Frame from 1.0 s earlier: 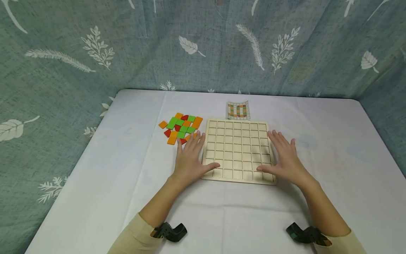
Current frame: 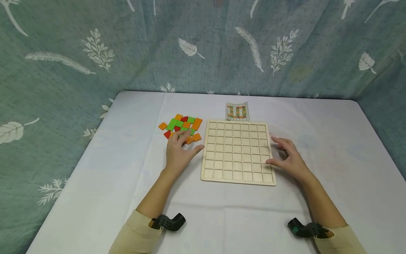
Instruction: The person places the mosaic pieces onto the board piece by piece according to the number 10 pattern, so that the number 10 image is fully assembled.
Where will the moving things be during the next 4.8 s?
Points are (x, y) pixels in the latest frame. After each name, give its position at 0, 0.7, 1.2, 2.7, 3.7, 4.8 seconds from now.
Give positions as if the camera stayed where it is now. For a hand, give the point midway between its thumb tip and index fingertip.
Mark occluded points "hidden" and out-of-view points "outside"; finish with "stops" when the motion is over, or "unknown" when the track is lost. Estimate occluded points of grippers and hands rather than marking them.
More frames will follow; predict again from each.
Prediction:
orange square tile: (197, 138) (197, 137) (197, 138) (212, 131) stops
left hand: (191, 138) (190, 136) (191, 137) (206, 130) (189, 136) (187, 139)

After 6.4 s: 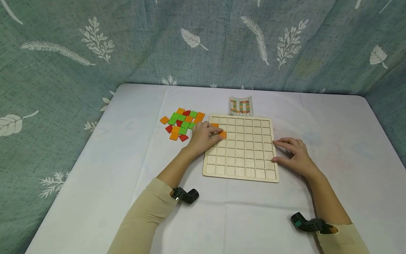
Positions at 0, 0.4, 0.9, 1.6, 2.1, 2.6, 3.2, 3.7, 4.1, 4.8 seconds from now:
red quarter-circle tile: (183, 138) (183, 138) (184, 138) (186, 138) (194, 139) (197, 139) (197, 142) (216, 146) (230, 152) (238, 159)
left hand: (215, 134) (208, 135) (193, 141) (174, 140) (183, 142) (191, 139) (193, 143) (212, 148) (227, 155) (234, 162)

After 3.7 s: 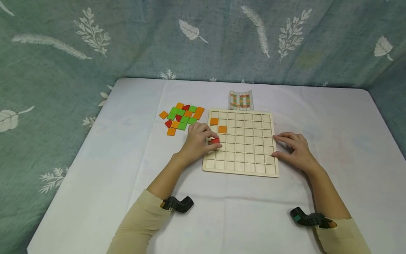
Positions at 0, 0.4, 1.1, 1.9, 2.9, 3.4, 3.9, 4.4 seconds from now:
red quarter-circle tile: (216, 141) (230, 148) (237, 154) (241, 156) stops
left hand: (212, 144) (226, 150) (234, 157) (237, 158) (228, 150) (206, 141) (185, 132) (166, 130)

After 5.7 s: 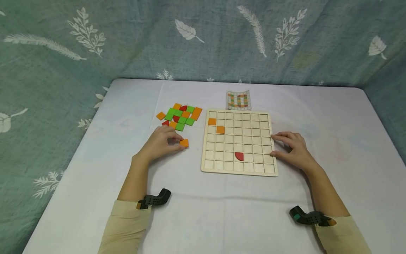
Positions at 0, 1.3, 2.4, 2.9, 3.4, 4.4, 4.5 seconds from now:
orange square tile: (184, 143) (220, 147) stops
green square tile: (180, 127) (180, 127) hidden hidden (180, 127) (195, 126) (198, 125)
left hand: (176, 145) (211, 148) (196, 139) (179, 134) (172, 128) (189, 128) (191, 127)

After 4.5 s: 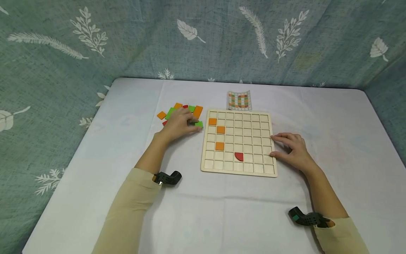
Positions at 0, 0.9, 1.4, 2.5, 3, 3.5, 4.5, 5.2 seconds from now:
green square tile: (199, 125) (221, 121) stops
orange square tile: hidden hidden hidden (174, 125) (179, 133) (183, 135) (207, 152) (210, 154)
left hand: (192, 126) (214, 122) (206, 122) (166, 125) (170, 133) (175, 136) (198, 153) (202, 154)

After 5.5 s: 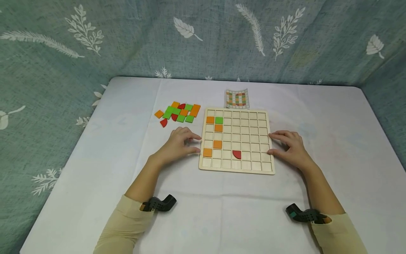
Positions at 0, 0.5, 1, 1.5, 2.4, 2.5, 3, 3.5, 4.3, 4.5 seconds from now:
red quarter-circle tile: (164, 123) (164, 123) (167, 125) (171, 129) (174, 133) (174, 133) (180, 134) (196, 137) (234, 146) (239, 149)
left hand: (193, 145) (164, 125) (159, 125) (167, 129) (166, 133) (166, 134) (173, 136) (188, 139) (226, 148) (231, 151)

